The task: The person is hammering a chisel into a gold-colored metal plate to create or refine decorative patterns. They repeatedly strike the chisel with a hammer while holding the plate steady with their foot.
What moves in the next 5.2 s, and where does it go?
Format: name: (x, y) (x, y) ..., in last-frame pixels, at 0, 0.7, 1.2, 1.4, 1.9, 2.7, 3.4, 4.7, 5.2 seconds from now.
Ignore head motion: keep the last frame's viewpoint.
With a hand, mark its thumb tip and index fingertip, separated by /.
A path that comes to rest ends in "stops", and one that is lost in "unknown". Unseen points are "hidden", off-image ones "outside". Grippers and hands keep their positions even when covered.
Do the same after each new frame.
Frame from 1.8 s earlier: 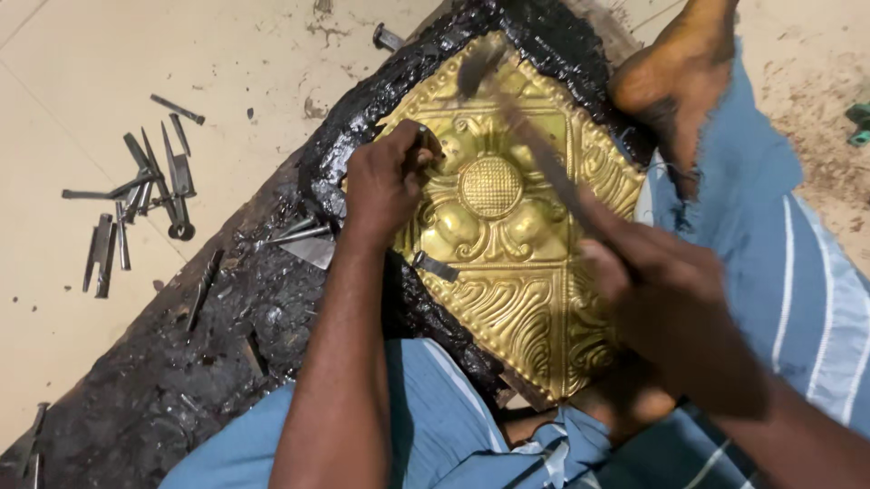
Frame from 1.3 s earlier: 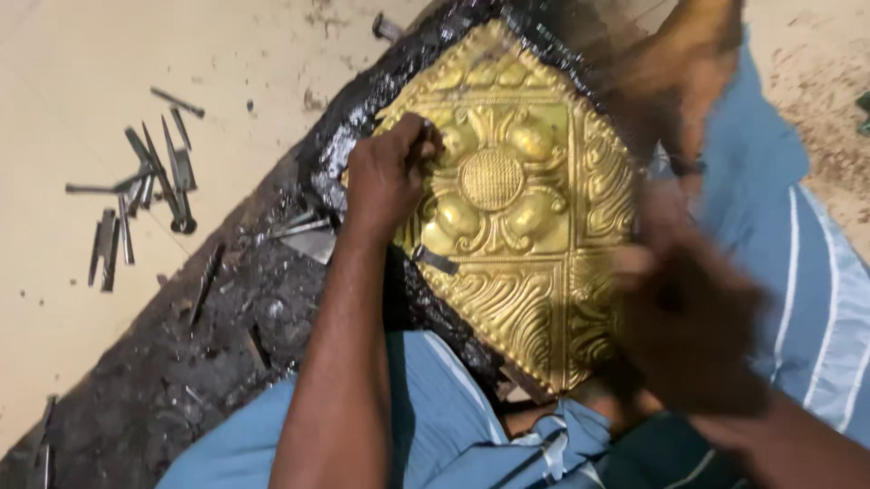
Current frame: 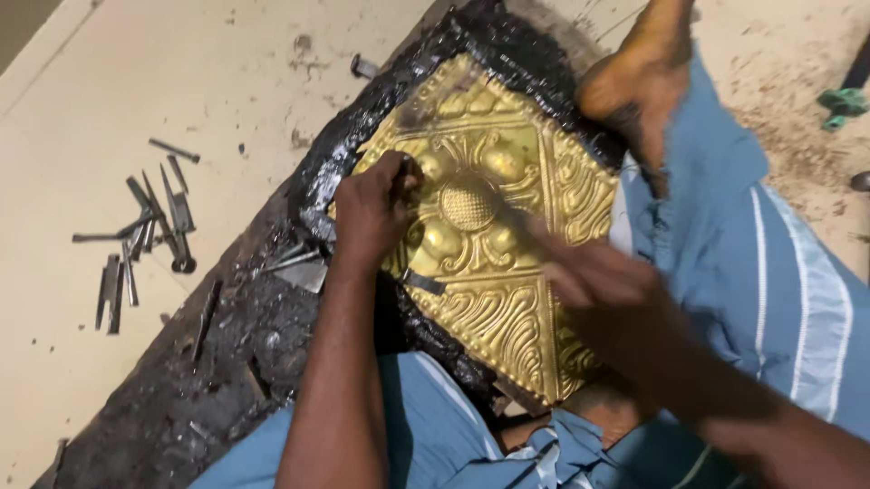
wooden-handled hammer: (514, 220) (509, 192) (496, 210) (611, 152) (569, 183) (617, 169) (552, 202) (585, 176) (607, 158)
slim steel chisel: (408, 168) (412, 174) (413, 173) (418, 159) (415, 159) (428, 160) (428, 166) (425, 160) (435, 157)
left hand: (414, 172)/(410, 168) (417, 171)/(414, 167) (419, 174)/(415, 168) (416, 182)/(413, 174) (415, 167)/(419, 156) (429, 178)/(430, 165) (436, 177)/(430, 160) (434, 177)/(428, 158) (443, 172)/(433, 158)
right hand: (553, 274)/(540, 249) (564, 276)/(573, 265) (554, 282)/(561, 265) (616, 257)/(642, 202) (603, 289)/(615, 227) (616, 256)/(621, 200) (576, 256)/(564, 207) (603, 245)/(607, 187) (618, 241)/(624, 190)

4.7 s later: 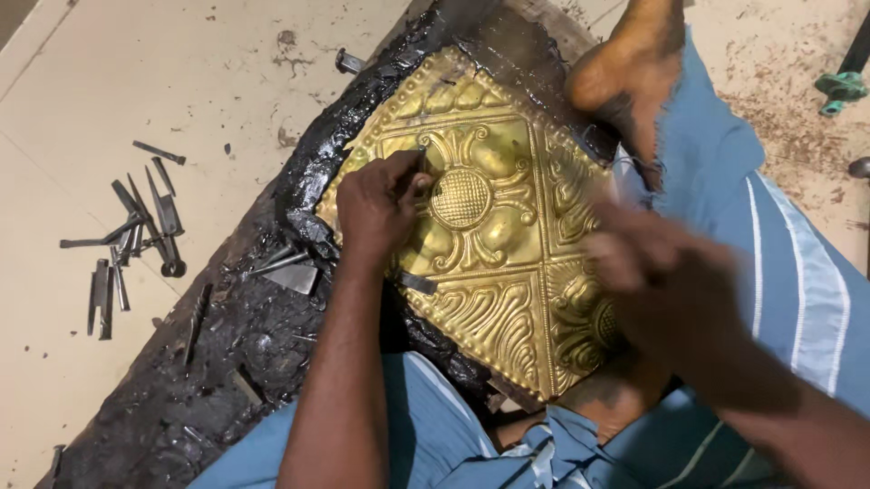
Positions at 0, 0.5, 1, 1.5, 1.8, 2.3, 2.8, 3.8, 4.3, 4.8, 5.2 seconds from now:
wooden-handled hammer: (578, 170) (600, 151) (520, 187) (512, 193) (521, 194) (575, 263) (549, 267) (582, 276) (584, 276) (560, 255) (562, 191)
slim steel chisel: (421, 160) (430, 157) (428, 166) (429, 172) (409, 174) (232, 191) (300, 181) (296, 330) stops
round-headed steel punch: hidden hidden hidden hidden hidden hidden hidden hidden hidden (333, 174) (399, 124)
left hand: (430, 177)/(423, 158) (438, 171)/(428, 157) (443, 165)/(434, 153) (438, 177)/(428, 163) (421, 161)/(405, 157) (240, 178)/(238, 182) (304, 169)/(295, 165) (137, 355)/(112, 346) (279, 369)/(261, 362) (349, 171)/(329, 154) (411, 127)/(395, 104)
right hand: (599, 240)/(600, 180) (614, 235)/(618, 182) (586, 278)/(576, 218) (576, 280)/(565, 221) (599, 298)/(599, 242) (628, 344)/(612, 299) (607, 326)/(590, 301) (618, 309)/(593, 275) (607, 307)/(587, 271) (600, 316)/(587, 303) (594, 269)/(604, 217)

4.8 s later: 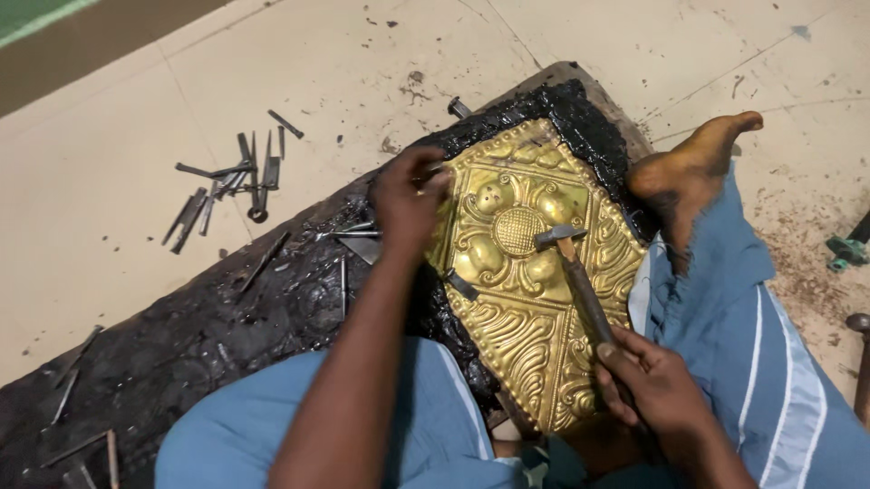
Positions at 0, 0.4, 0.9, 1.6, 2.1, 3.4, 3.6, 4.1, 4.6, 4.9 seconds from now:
wooden-handled hammer: (587, 302) (614, 246) (603, 195) (623, 178) (612, 186) (662, 174) (590, 170) (620, 185) (612, 185) (614, 196)
round-headed steel punch: (435, 170) (495, 151) (499, 154) (500, 152) (506, 161) (507, 165) (505, 170) (504, 172) (509, 178) (513, 179)
left hand: (449, 172)/(439, 153) (504, 158)/(499, 136) (505, 161)/(498, 134) (507, 156)/(495, 123) (513, 157)/(502, 124) (506, 168)/(502, 141) (509, 167)/(503, 137) (507, 176)/(503, 147) (505, 180)/(505, 151) (508, 181)/(509, 151)
right hand: (613, 360)/(598, 350) (628, 313)/(641, 277) (628, 264)/(636, 215) (638, 235)/(631, 181) (628, 247)/(628, 209) (648, 253)/(638, 197) (652, 247)/(635, 194) (641, 275)/(627, 217) (651, 271)/(651, 219) (652, 284)/(643, 232)

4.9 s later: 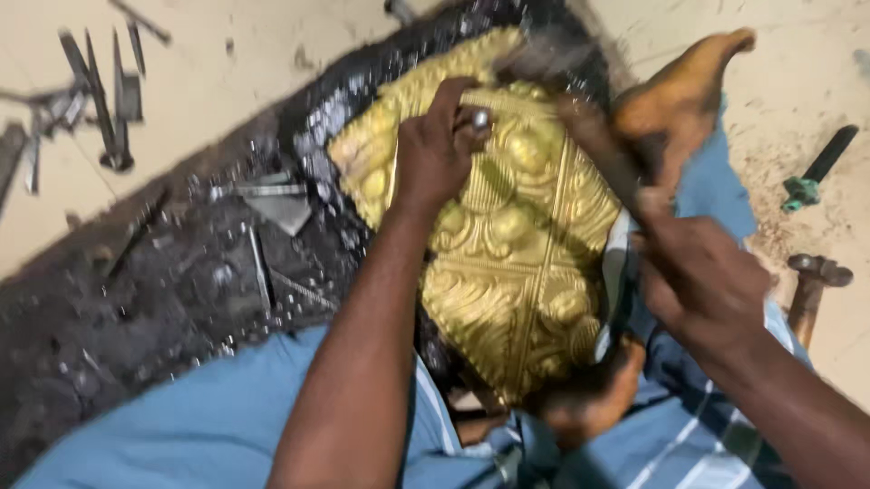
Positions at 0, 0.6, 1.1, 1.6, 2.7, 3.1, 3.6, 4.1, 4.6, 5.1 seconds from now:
wooden-handled hammer: (605, 149) (603, 162) (562, 181) (554, 205) (594, 220) (574, 221) (610, 192) (534, 200) (670, 212) (580, 192)
short flat steel chisel: hidden hidden hidden hidden (396, 101) (447, 117) (453, 130) (454, 125) (457, 129) (456, 135)
round-headed steel punch: (478, 120) (484, 131) (480, 133) (469, 146) (452, 264) stops
left hand: (470, 120)/(473, 80) (474, 130)/(478, 90) (476, 134)/(484, 88) (474, 147)/(482, 107) (394, 124)/(394, 93) (444, 127)/(447, 111) (455, 135)/(457, 128) (457, 129)/(462, 110) (447, 146)/(452, 125) (452, 144)/(453, 127)
right hand: (638, 256)/(640, 198) (627, 267)/(622, 222) (626, 273)/(624, 228) (615, 274)/(607, 231) (605, 311)/(616, 257) (582, 309)/(591, 258) (596, 290)/(626, 240) (559, 285)/(568, 235) (598, 287)/(620, 243) (590, 283)/(604, 239)

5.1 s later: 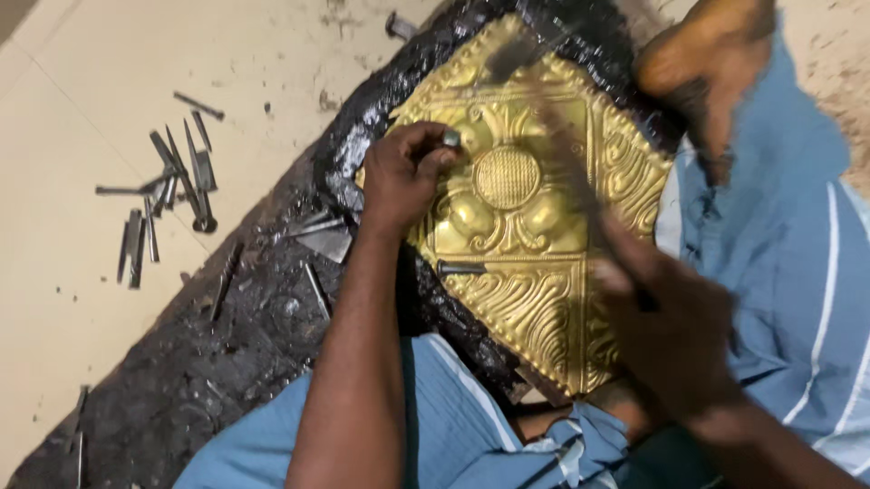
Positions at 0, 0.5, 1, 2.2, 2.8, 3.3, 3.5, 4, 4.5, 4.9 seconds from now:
wooden-handled hammer: (571, 170) (521, 193) (705, 175) (687, 159) (674, 163) (594, 179) (552, 197) (560, 201) (581, 271) (590, 285)
short flat steel chisel: (450, 140) (450, 140) (460, 135) (466, 130) (473, 122) (464, 147) (462, 145) (444, 158) (274, 153) (251, 101)
left hand: (447, 149)/(445, 132) (449, 151)/(446, 130) (453, 165)/(446, 143) (463, 163)/(451, 143) (473, 160)/(455, 144) (474, 155)/(456, 142) (473, 152)/(457, 135) (448, 148)/(435, 137) (275, 148)/(266, 151) (284, 119)/(245, 102)
right hand: (601, 266)/(611, 214) (597, 286)/(602, 248) (636, 264)/(641, 245) (647, 266)/(662, 223) (640, 274)/(646, 233) (621, 269)/(638, 216) (604, 279)/(606, 229) (621, 296)/(620, 238) (630, 368)/(618, 320) (642, 354)/(620, 312)

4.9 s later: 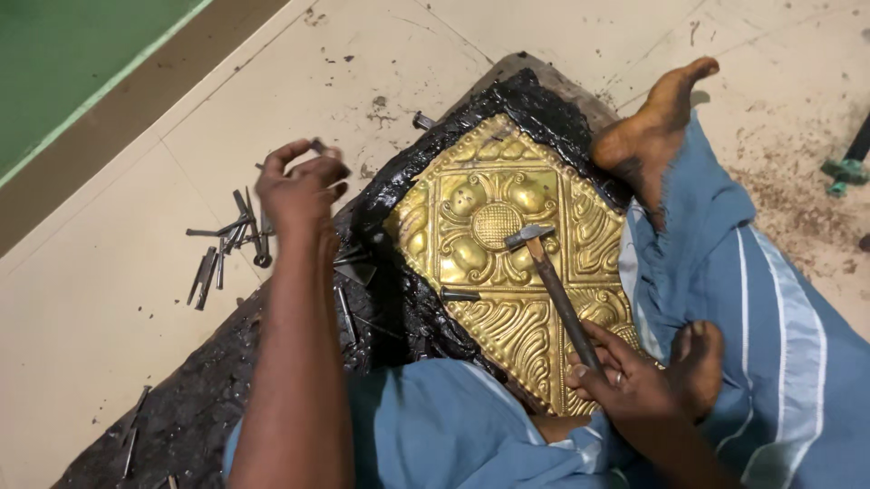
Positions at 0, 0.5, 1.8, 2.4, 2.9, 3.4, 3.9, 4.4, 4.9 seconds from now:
wooden-handled hammer: (560, 302) (580, 300) (562, 191) (546, 131) (507, 175) (590, 114) (540, 147) (522, 145) (561, 127)
short flat steel chisel: (315, 147) (342, 201) (456, 154) (461, 151) (467, 152) (439, 139) (468, 152) (463, 156) (457, 154)
left hand: (334, 158)/(311, 148) (360, 204)/(350, 199) (464, 157)/(453, 130) (469, 158)/(448, 121) (470, 158)/(459, 122) (446, 152)/(405, 120) (473, 158)/(448, 116) (470, 154)/(443, 117) (462, 158)/(433, 123)
right hand: (601, 356)/(588, 328) (608, 351)/(599, 325) (596, 261)/(600, 209) (581, 207)/(568, 152) (572, 230)/(541, 183) (599, 185)/(602, 140) (574, 196)/(566, 153) (572, 204)/(549, 159) (581, 187)/(568, 141)

